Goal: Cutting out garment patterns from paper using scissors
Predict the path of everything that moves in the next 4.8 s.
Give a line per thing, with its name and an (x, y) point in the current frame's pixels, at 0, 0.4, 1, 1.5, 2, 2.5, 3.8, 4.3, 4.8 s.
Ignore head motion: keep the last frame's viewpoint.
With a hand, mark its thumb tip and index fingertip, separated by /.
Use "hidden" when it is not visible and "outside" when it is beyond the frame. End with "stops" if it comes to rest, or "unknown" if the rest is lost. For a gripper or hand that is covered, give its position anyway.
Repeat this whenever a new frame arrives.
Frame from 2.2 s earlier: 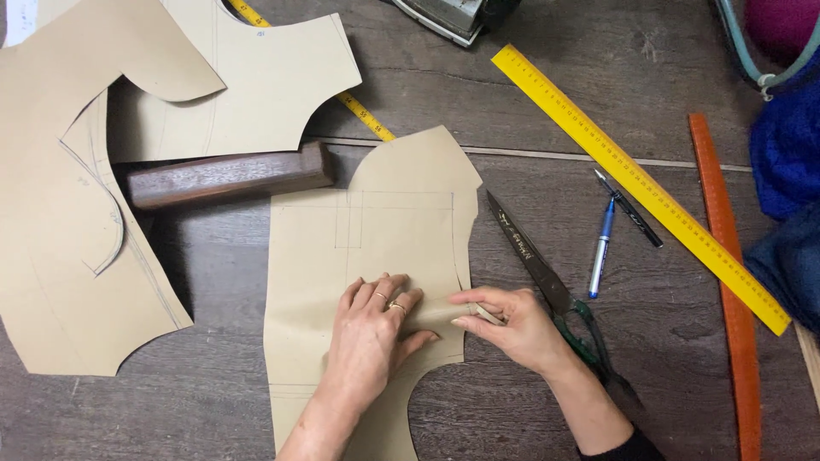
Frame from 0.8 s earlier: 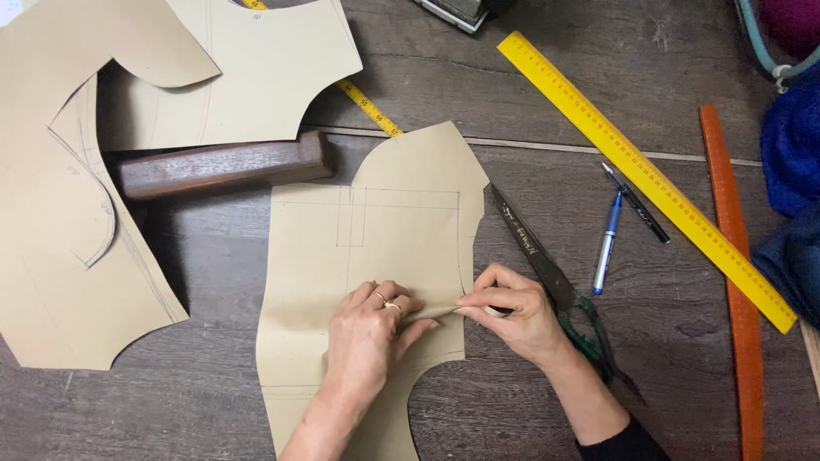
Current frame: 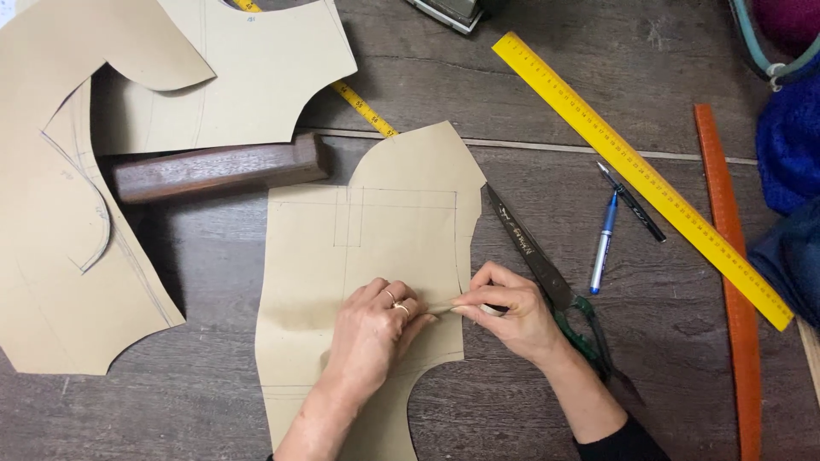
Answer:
left hand: (436, 313)/(422, 311) (435, 309)/(426, 312) (428, 311)/(432, 309) (381, 342)/(349, 290) (386, 331)/(376, 305) (419, 317)/(422, 311) (435, 296)/(438, 303) (435, 294)/(436, 298) (439, 304)/(440, 307)
right hand: (457, 308)/(453, 301) (457, 306)/(453, 299) (474, 313)/(471, 292) (454, 307)/(449, 303) (447, 307)/(444, 304) (453, 302)/(449, 304) (471, 301)/(466, 296) stops

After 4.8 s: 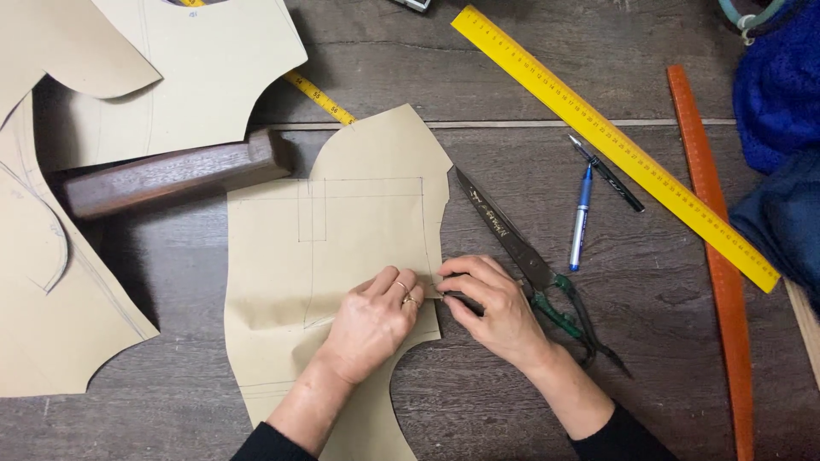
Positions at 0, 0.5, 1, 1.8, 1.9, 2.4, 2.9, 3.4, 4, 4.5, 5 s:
left hand: (412, 298)/(413, 301) (404, 285)/(416, 280) (412, 290)/(405, 284) (412, 299)/(408, 300) (410, 298)/(408, 301) (410, 309)/(419, 294) (417, 328)/(421, 299) (418, 335)/(422, 299) (422, 331)/(428, 306) (420, 327)/(424, 307) (413, 327)/(424, 293)
right hand: (447, 295)/(438, 288) (452, 308)/(448, 300) (442, 331)/(427, 296) (458, 343)/(434, 299) (457, 346)/(434, 302) (444, 342)/(435, 305) (449, 319)/(430, 294) (445, 325)/(423, 296) (446, 328)/(426, 306) (459, 326)/(438, 310) (524, 302)/(503, 284)

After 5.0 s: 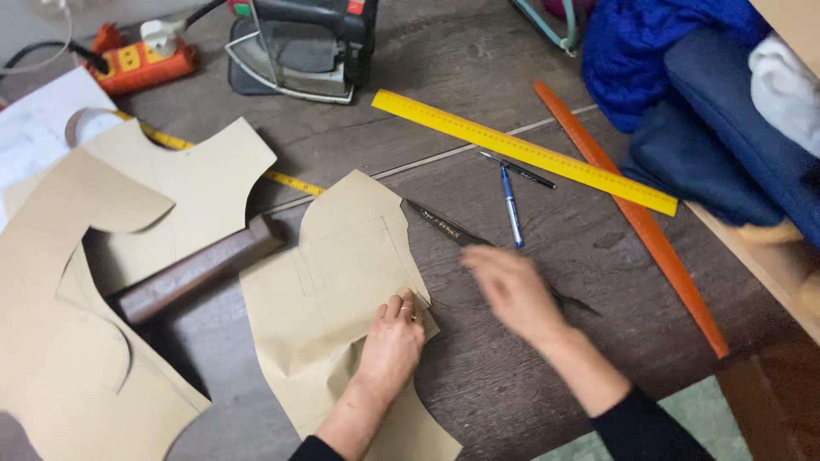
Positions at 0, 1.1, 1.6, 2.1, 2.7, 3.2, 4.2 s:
large green-handled scissors: (493, 254) (531, 417) (513, 439) (516, 438) (504, 425) (482, 401) (472, 390)
left hand: (412, 330)/(412, 300) (406, 330)/(407, 309) (429, 356)/(408, 304) (423, 364)/(407, 308) (416, 363)/(409, 305) stops
right hand: (479, 273)/(460, 265) (543, 420)/(526, 448) (547, 439)/outside (548, 434)/outside (522, 430)/(496, 455) (489, 410)/(481, 438) (467, 404)/(461, 417)

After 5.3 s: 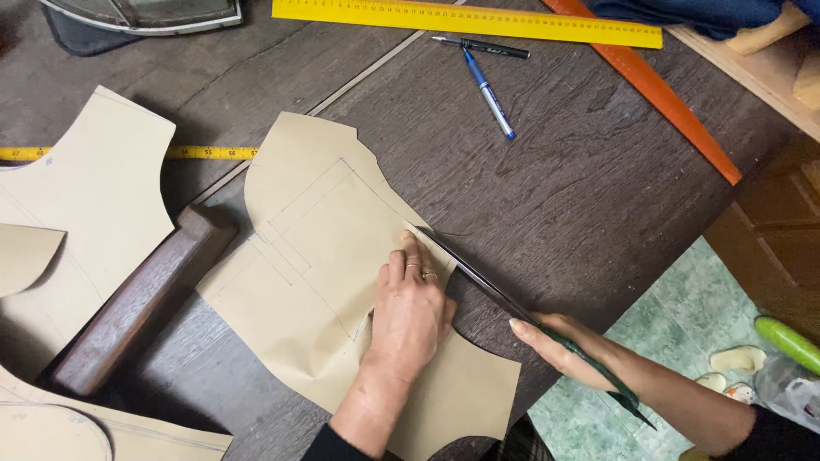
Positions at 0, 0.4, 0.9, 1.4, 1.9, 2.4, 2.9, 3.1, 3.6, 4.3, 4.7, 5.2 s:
beige paper pattern piece with rectangular markings: (331, 292) (335, 302) (327, 305) (325, 307) (332, 311) (338, 312) (336, 317) (340, 323) (340, 330) stops
large green-handled scissors: (523, 315) (511, 301) (524, 301) (540, 306) (554, 319) (587, 348) (549, 346) (524, 339) (488, 322) stops
left hand: (442, 307)/(420, 244) (390, 263)/(387, 240) (394, 275)/(362, 209) (381, 281)/(379, 227) (445, 336)/(426, 271) (480, 346)/(430, 283) (461, 341)/(429, 289) (454, 355)/(430, 298) (456, 363)/(431, 304) stops
right hand: (512, 323)/(497, 333) (513, 306)/(523, 339) (531, 300)/(544, 337) (554, 314)/(562, 351) (572, 333)/(584, 362) (609, 357)/(605, 395) (565, 350)/(549, 373) (538, 344)/(532, 380) (483, 328)/(495, 357) (471, 330)/(451, 318) (467, 334)/(445, 309) (464, 332)/(441, 308)

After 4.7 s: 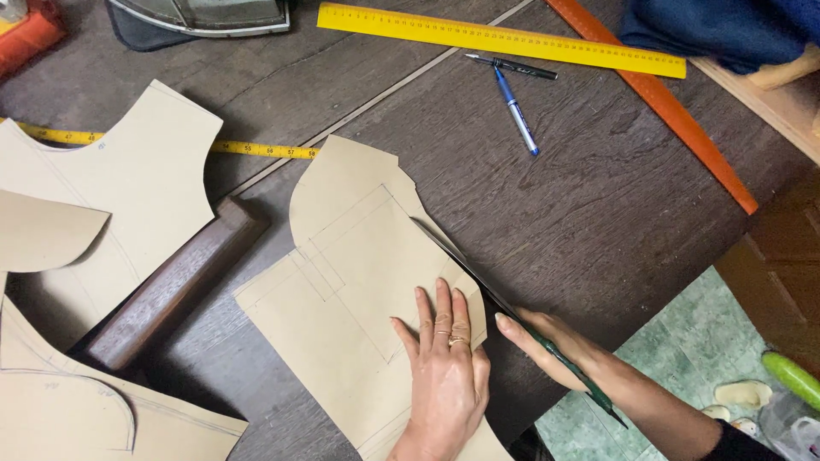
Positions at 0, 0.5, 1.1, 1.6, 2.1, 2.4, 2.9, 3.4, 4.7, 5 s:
beige paper pattern piece with rectangular markings: (368, 312) (368, 313) (367, 311) (365, 311) (367, 311) (369, 311) (366, 309) (374, 309) (370, 333) (386, 332)
large green-handled scissors: (511, 312) (511, 314) (497, 305) (497, 305) (482, 295) (484, 297) (481, 295) (478, 276) (544, 264) (559, 246)
left hand: (479, 354)/(458, 294) (478, 351)/(459, 292) (472, 353)/(456, 288) (471, 351)/(455, 288) (470, 355)/(455, 293) (473, 354)/(456, 292) (458, 341)/(449, 287) (465, 346)/(461, 291) (442, 409)/(451, 359) (472, 416)/(478, 395)
right hand: (497, 322)/(473, 300) (494, 320)/(469, 300) (485, 313)/(464, 300) (481, 310)/(462, 303) (470, 299)/(450, 301) (471, 302)/(448, 294) (471, 298)/(448, 290) (469, 285)/(453, 287) (550, 249)/(550, 299) (573, 239)/(578, 280)

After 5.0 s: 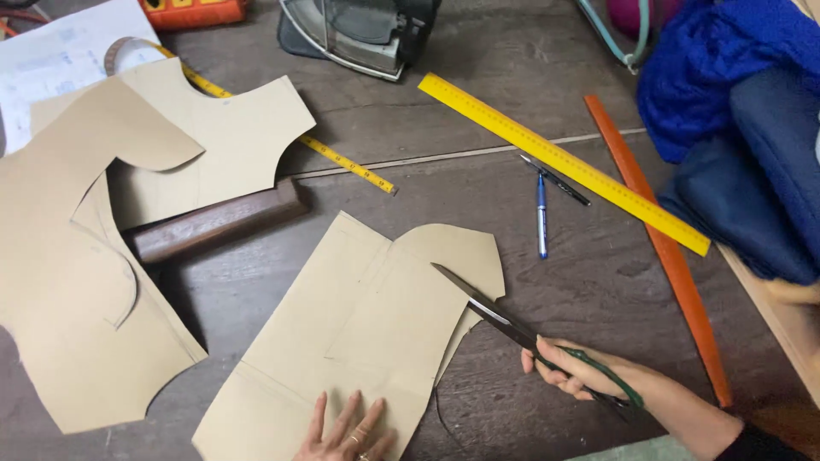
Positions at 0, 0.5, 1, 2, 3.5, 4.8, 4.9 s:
beige paper pattern piece with rectangular markings: (351, 336) (365, 324) stops
large green-handled scissors: (525, 337) (535, 323) (551, 322) (556, 321) (557, 323) (541, 312) (543, 312)
left hand: (384, 443)/(397, 427) (428, 298)/(386, 250) (426, 302)/(407, 258) (426, 300)/(407, 258) (426, 300)/(407, 258) (427, 299)/(401, 254) (427, 300)/(401, 255)
right hand: (538, 336)/(529, 374) (549, 324)/(541, 354) (562, 343)/(561, 351) (570, 334)/(573, 352) (558, 337)/(566, 355) (541, 326)/(556, 341) (544, 325)/(551, 343)

